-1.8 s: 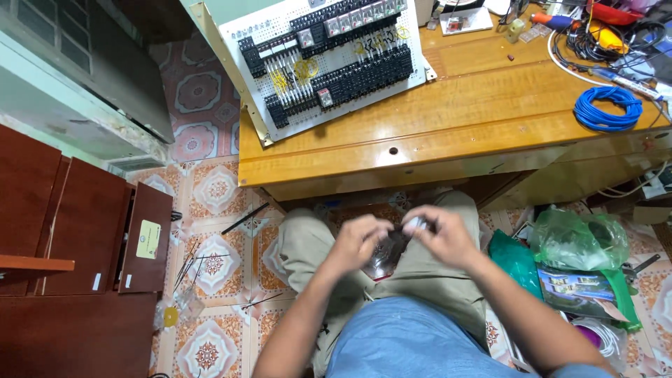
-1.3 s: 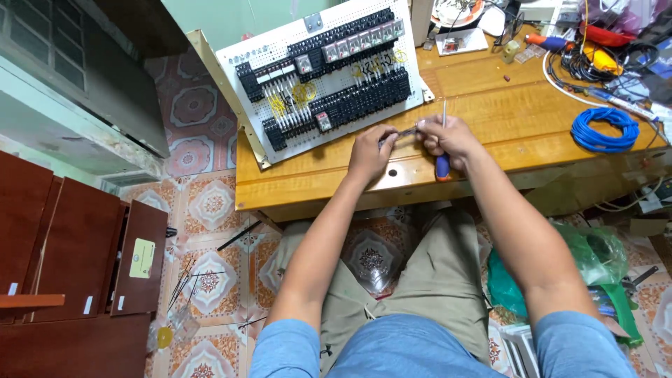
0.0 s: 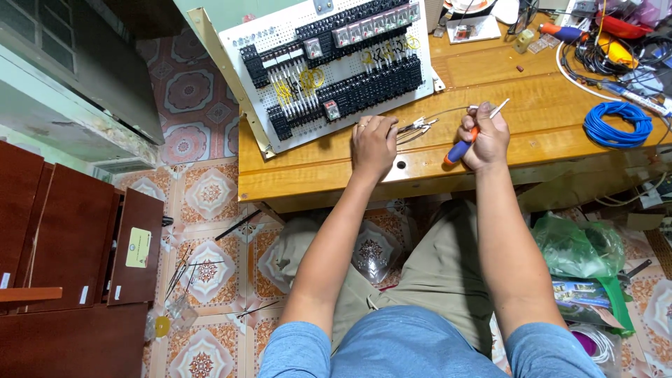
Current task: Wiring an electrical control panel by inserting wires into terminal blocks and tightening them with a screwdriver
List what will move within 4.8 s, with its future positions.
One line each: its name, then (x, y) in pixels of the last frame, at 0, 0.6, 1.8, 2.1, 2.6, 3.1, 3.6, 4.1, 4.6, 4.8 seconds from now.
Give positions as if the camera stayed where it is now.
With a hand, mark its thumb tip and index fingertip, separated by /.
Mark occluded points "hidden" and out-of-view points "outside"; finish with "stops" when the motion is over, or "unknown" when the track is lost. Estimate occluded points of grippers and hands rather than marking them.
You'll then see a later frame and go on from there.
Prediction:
blue and orange screwdriver: (472, 134) (467, 139) (374, 166) stops
short black wire with white ends: (450, 110) (439, 124) (344, 151) (355, 154) (351, 152) (350, 153) (345, 153) (348, 156) (348, 160) (348, 161)
left hand: (396, 129)/(396, 123) (411, 139)/(413, 131) (344, 147)/(343, 141) (354, 159)/(353, 155) (347, 155)/(350, 156) (342, 152)/(346, 152) (341, 151)/(344, 149) (342, 153)/(346, 150) stops
right hand: (482, 102)/(480, 109) (456, 114)/(464, 115) (349, 156)/(347, 150) (360, 145)/(361, 140) (356, 148)/(359, 144) (356, 145)/(358, 147) (356, 143)/(359, 145) (354, 150)/(357, 145) (354, 155)/(355, 150) (354, 156)/(355, 150)

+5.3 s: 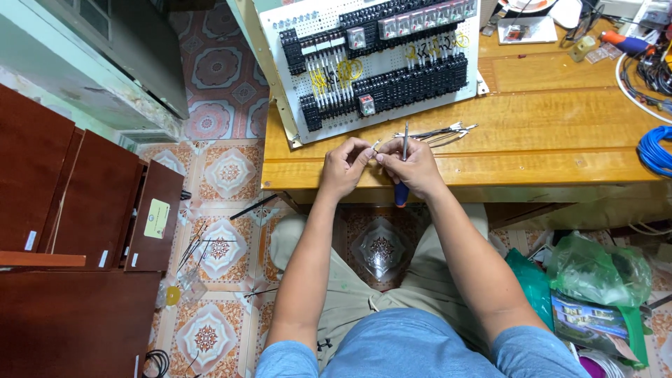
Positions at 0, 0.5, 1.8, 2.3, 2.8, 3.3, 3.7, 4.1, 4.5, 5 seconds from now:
blue and orange screwdriver: (403, 168) (405, 166) (390, 213) (372, 285) (386, 189) (322, 85) (310, 75) (293, 77) (291, 73) hidden
short black wire with white ends: (374, 151) (313, 113) (298, 81) (301, 85) (301, 85) (303, 83) (300, 83) hidden hidden hidden
left hand: (369, 148)/(370, 148) (316, 112)/(317, 111) (300, 80)/(297, 80) (303, 87)/(303, 84) (302, 86)/(305, 85) (303, 86)/(304, 82) (302, 86)/(303, 79) (302, 88)/(301, 79) (297, 91)/(302, 102) (297, 86)/(305, 91)
right hand: (378, 157)/(380, 151) (384, 151)/(386, 149) (390, 182)/(369, 173) (375, 305)/(357, 267) (393, 200)/(388, 186) (326, 91)/(332, 82) (311, 77)/(315, 71) (311, 88)/(302, 83) (295, 91)/(283, 79) (291, 90)/(291, 77)

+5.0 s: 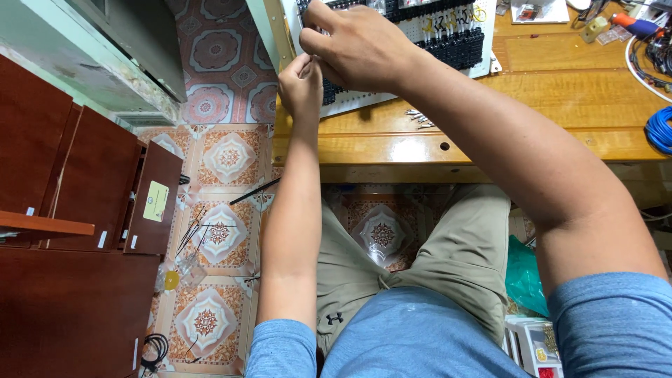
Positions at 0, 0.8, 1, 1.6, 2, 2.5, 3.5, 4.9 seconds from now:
left hand: (316, 58)/(323, 64) (317, 56)/(318, 52) (316, 54)/(319, 52) (314, 57)/(325, 59) (314, 55)/(320, 57) (317, 57)/(319, 53) (315, 56)/(324, 59) (316, 48)/(316, 48)
right hand: (315, 57)/(317, 42) (324, 44)/(318, 33) (324, 43)/(318, 34) (317, 54)/(318, 36) (317, 54)/(320, 40) (310, 47)/(325, 43) (316, 51)/(333, 46) (325, 61)/(321, 50)

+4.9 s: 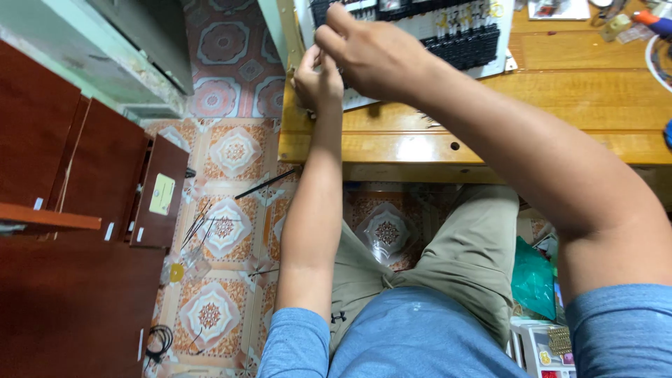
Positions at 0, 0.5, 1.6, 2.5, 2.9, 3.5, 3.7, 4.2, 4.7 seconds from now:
blue and orange screwdriver: hidden hidden hidden (345, 38) (388, 92) (370, 98) (368, 97) (364, 94) (366, 118)
short black wire with white ends: hidden hidden hidden (321, 64) (331, 57) (337, 56) (338, 57) (336, 56) (332, 51)
left hand: (326, 44)/(326, 44) (329, 50)/(331, 46) (325, 52)/(334, 49) (325, 53)/(329, 47) (332, 60)/(330, 48) (334, 59)/(330, 49) (335, 59)/(330, 48) (336, 56)/(332, 49) (334, 52)/(324, 46)
right hand: (335, 58)/(331, 46) (318, 46)/(331, 35) (324, 43)/(326, 18) (331, 45)/(349, 32) (364, 62)/(366, 66) (338, 75)/(346, 77) (340, 71)/(346, 79) (340, 71)/(346, 72) (341, 95)/(345, 92)

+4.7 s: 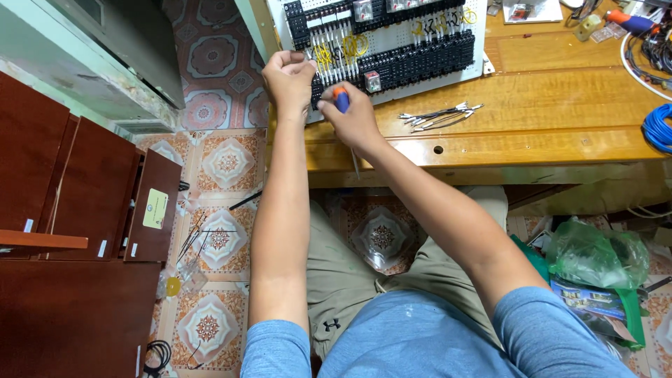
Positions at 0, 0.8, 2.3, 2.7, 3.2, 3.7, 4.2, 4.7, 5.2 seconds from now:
blue and orange screwdriver: (348, 126) (397, 201) (372, 148) (343, 91) (328, 88) (319, 100) (319, 97) (317, 93) (318, 91)
right hand: (321, 104)/(325, 101) (369, 180)/(370, 173) (378, 146)/(382, 135) (347, 102)/(352, 86) (326, 105)/(330, 85) (317, 110)/(316, 103) (324, 110)/(316, 100) (321, 104)/(316, 99) (315, 100)/(317, 96)

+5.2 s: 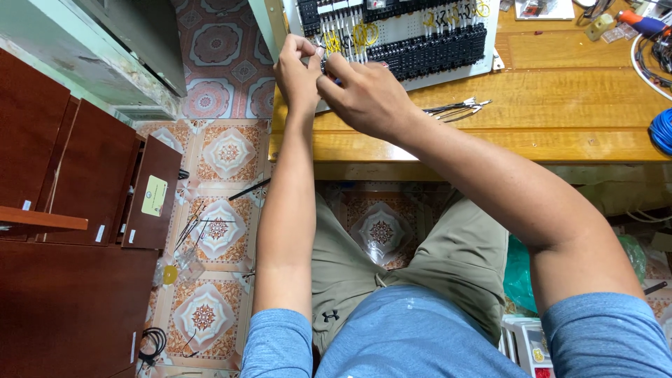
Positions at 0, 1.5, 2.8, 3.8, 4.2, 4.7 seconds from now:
blue and orange screwdriver: (331, 77) (373, 132) (374, 134) (345, 85) (328, 82) hidden
short black wire with white ends: (320, 50) (318, 54) (319, 52) (320, 58) (323, 58) (313, 63)
right hand: (327, 86)/(330, 82) (389, 127)/(398, 124) (388, 128)/(396, 124) (348, 92)/(347, 89) (342, 99)/(335, 92) (329, 88)/(331, 67)

